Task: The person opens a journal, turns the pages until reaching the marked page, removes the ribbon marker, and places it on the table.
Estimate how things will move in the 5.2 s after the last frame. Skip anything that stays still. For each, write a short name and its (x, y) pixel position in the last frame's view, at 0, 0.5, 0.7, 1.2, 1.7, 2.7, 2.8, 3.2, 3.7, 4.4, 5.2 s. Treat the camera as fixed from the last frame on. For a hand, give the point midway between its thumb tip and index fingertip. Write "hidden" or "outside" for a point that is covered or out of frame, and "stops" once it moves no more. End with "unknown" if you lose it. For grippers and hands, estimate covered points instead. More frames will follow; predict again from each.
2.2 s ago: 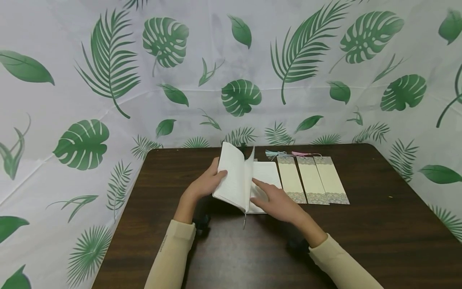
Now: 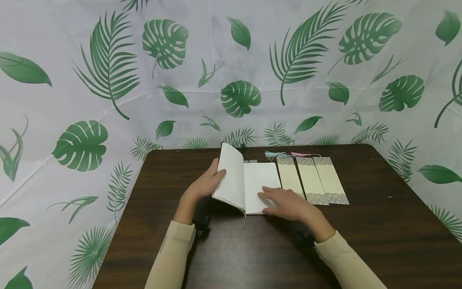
right hand: (263, 202) (271, 198) (273, 187) (252, 196) (248, 204) (262, 201) (262, 200) (267, 199) (271, 178) (248, 191) (254, 188)

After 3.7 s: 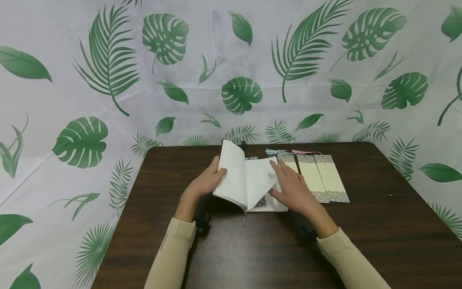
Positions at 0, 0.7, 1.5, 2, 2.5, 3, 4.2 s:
black journal with white pages: (247, 181) (245, 181) (245, 181) (244, 180) (243, 180) (246, 181) (264, 178)
pale green bookmark with patterned ends: (259, 200) (259, 200) (259, 200) (248, 183) (244, 181) (257, 177) (353, 168)
left hand: (228, 162) (228, 160) (228, 160) (229, 160) (228, 159) (231, 158) (277, 186)
right hand: (272, 176) (248, 189) (255, 186) (264, 178) (261, 177) (275, 172) (366, 168)

